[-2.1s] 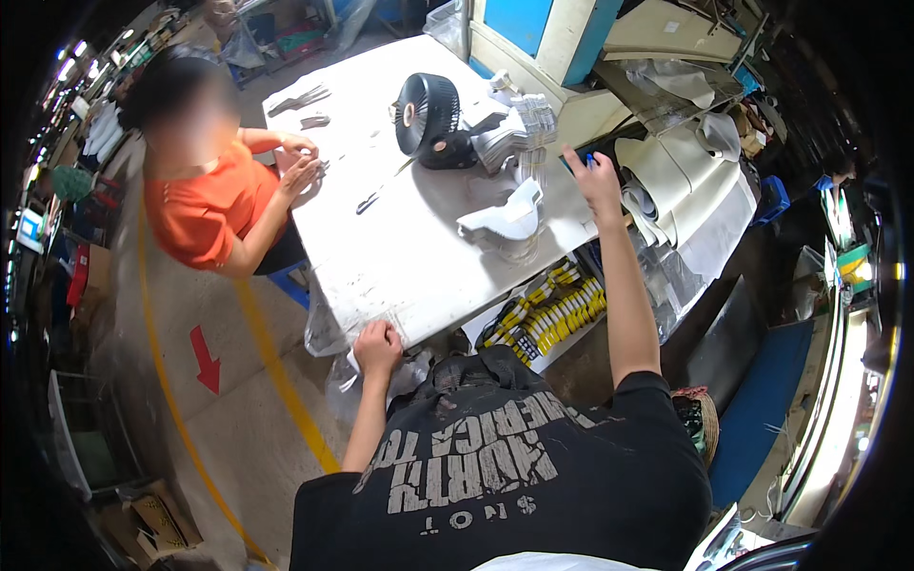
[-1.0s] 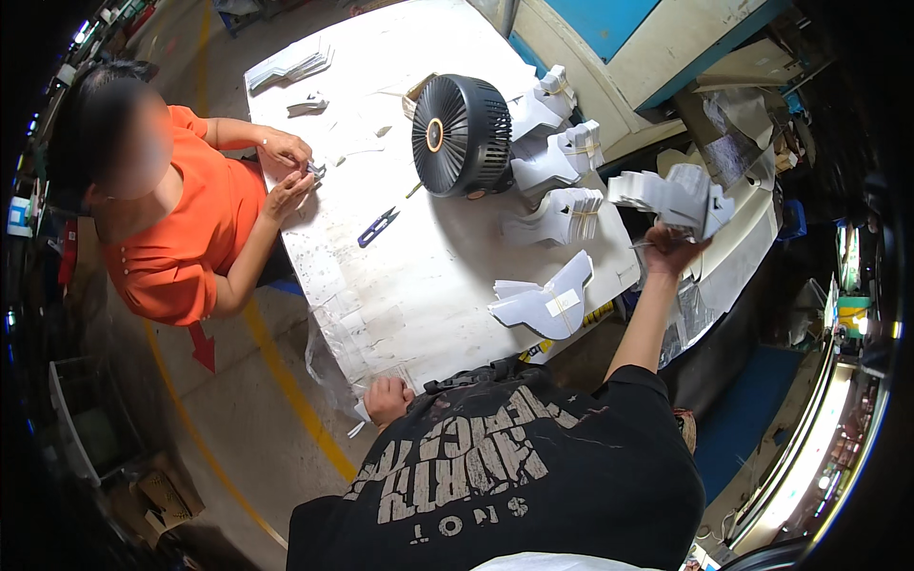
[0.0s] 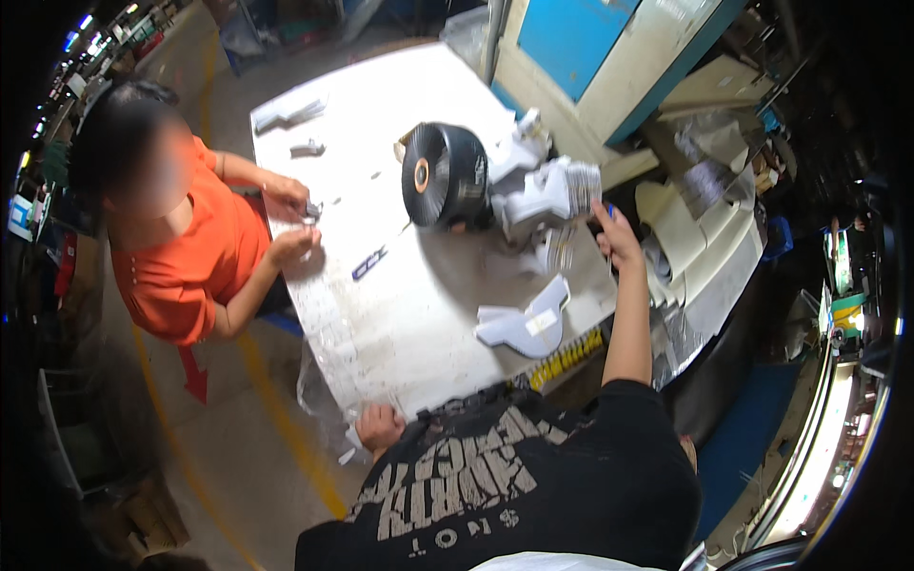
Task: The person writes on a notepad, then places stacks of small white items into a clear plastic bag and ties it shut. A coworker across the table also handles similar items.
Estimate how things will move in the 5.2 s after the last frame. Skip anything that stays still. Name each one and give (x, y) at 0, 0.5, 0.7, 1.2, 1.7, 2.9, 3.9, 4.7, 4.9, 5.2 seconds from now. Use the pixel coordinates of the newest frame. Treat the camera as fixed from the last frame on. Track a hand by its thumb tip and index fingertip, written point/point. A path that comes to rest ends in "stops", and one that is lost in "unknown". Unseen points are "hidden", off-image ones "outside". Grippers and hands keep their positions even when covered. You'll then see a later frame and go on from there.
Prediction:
blue and silver pen: (611, 221) (638, 188) (562, 241) (368, 384) hidden (219, 335) hidden (272, 123) (288, 101) (309, 98)
small white rounded card: (347, 455) hidden hidden hidden hidden hidden hidden (278, 84) (297, 87) (333, 79)
left hand: (394, 416)/(389, 415) (397, 407)/(391, 408) (401, 411)/(395, 411) (390, 447)/(390, 448) (314, 564)/(315, 560) (199, 436)/(207, 436) (164, 203)/(166, 209) (288, 76)/(297, 75) (310, 81)/(318, 82) (336, 80)/(349, 83)
right hand: (593, 202)/(593, 208) (627, 150)/(621, 137) (533, 233)/(510, 219) (359, 395)/(375, 381) (372, 373)/(374, 352) (213, 339)/(225, 336) (227, 181)/(232, 196) (288, 113)/(286, 112) (310, 87)/(308, 87) (338, 86)/(336, 87)

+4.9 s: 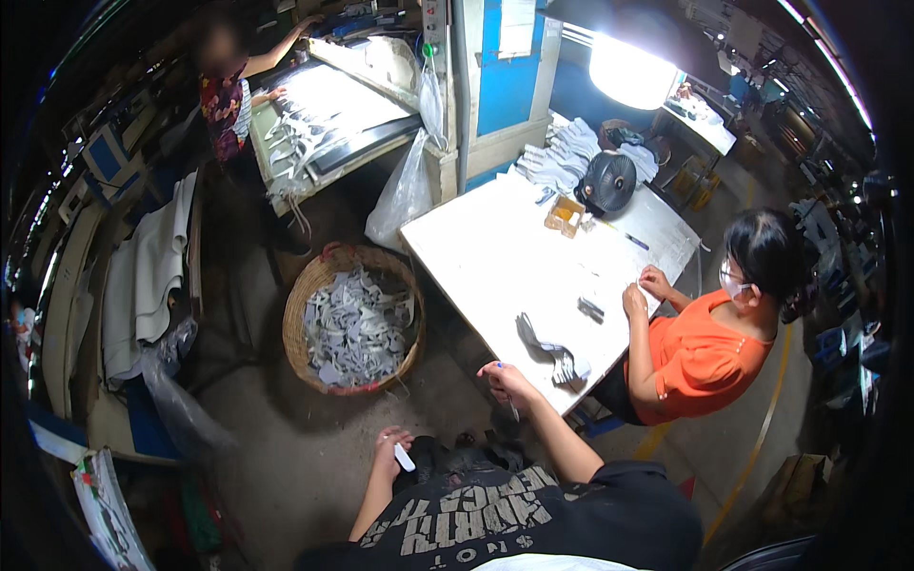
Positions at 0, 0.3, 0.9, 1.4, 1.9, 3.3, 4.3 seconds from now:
blue and silver pen: (508, 394) (496, 370) hidden hidden hidden (501, 336) (588, 353)
long white paper note sheet: hidden hidden hidden outside outside (449, 179) (527, 322)
small white rounded card: (404, 457) (411, 388) (410, 28) hidden hidden (425, 224) (469, 332)
left hand: (398, 436)/(394, 426) (420, 380)/(418, 366) outside outside outside (420, 189)/(433, 194) (501, 311)/(499, 318)
right hand: (485, 370)/(480, 378) (476, 338)/(471, 345) (474, 322)/(469, 330) (481, 325)/(475, 334) (485, 329)/(479, 341) (497, 330)/(484, 347) (610, 337)/(576, 347)

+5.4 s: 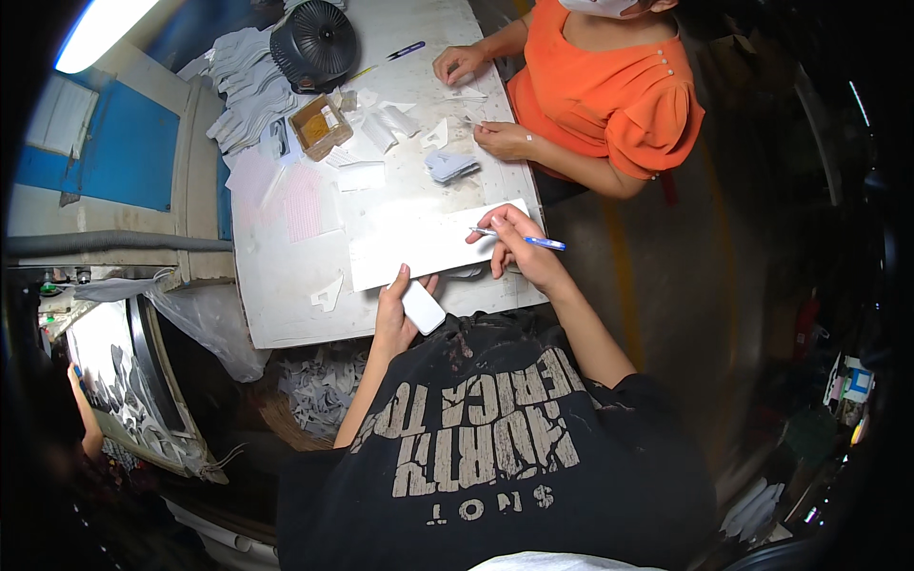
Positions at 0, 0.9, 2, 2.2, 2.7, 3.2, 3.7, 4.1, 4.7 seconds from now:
blue and silver pen: (520, 238) (487, 249) (475, 263) (473, 260) (473, 260) (484, 242) stops
long white paper note sheet: (440, 243) (458, 247) (459, 255) (457, 251) (457, 251) (459, 252) (463, 247) stops
small white rounded card: (423, 307) (411, 323) (410, 333) (408, 328) (408, 329) (406, 328) (393, 323) stops
left hand: (404, 264)/(412, 258) (388, 278)/(397, 275) (390, 285)/(401, 283) (390, 282)/(400, 279) (389, 282)/(399, 279) (389, 282)/(397, 277) (371, 280)/(393, 280) (370, 284)/(386, 270) (371, 283)/(386, 275)
right hand: (496, 218)/(485, 228) (453, 221)/(454, 243) (446, 237)/(450, 247) (445, 234)/(449, 244) (445, 232)/(450, 244) (456, 221)/(456, 246) stops

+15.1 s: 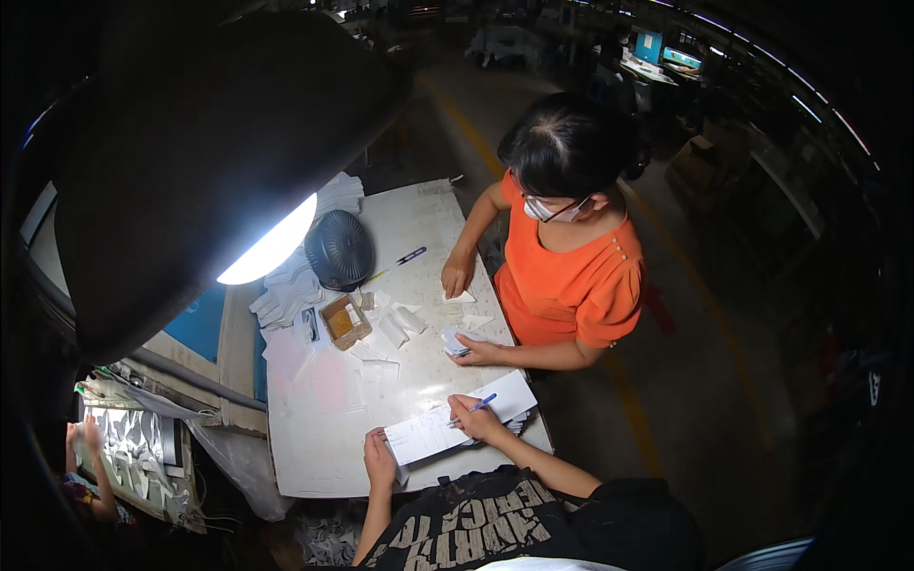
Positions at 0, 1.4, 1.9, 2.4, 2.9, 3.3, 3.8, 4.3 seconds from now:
blue and silver pen: (474, 410) (474, 417) (472, 415) (470, 416) (459, 417) (449, 426) (432, 426) (435, 427)
left hand: (379, 437)/(382, 430) (447, 495)/(451, 490) (455, 543)/(458, 536) (442, 534)/(443, 525) (419, 523)/(417, 515) (392, 535)/(391, 530) (387, 436)/(406, 453) (403, 437)/(407, 457)
right hand: (451, 400)/(453, 419) (448, 410)/(456, 425) (445, 412)/(455, 433) (446, 410)/(448, 435) (436, 403)/(434, 434) (422, 427)/(420, 437) (422, 412)/(420, 431) (421, 417)/(422, 434)

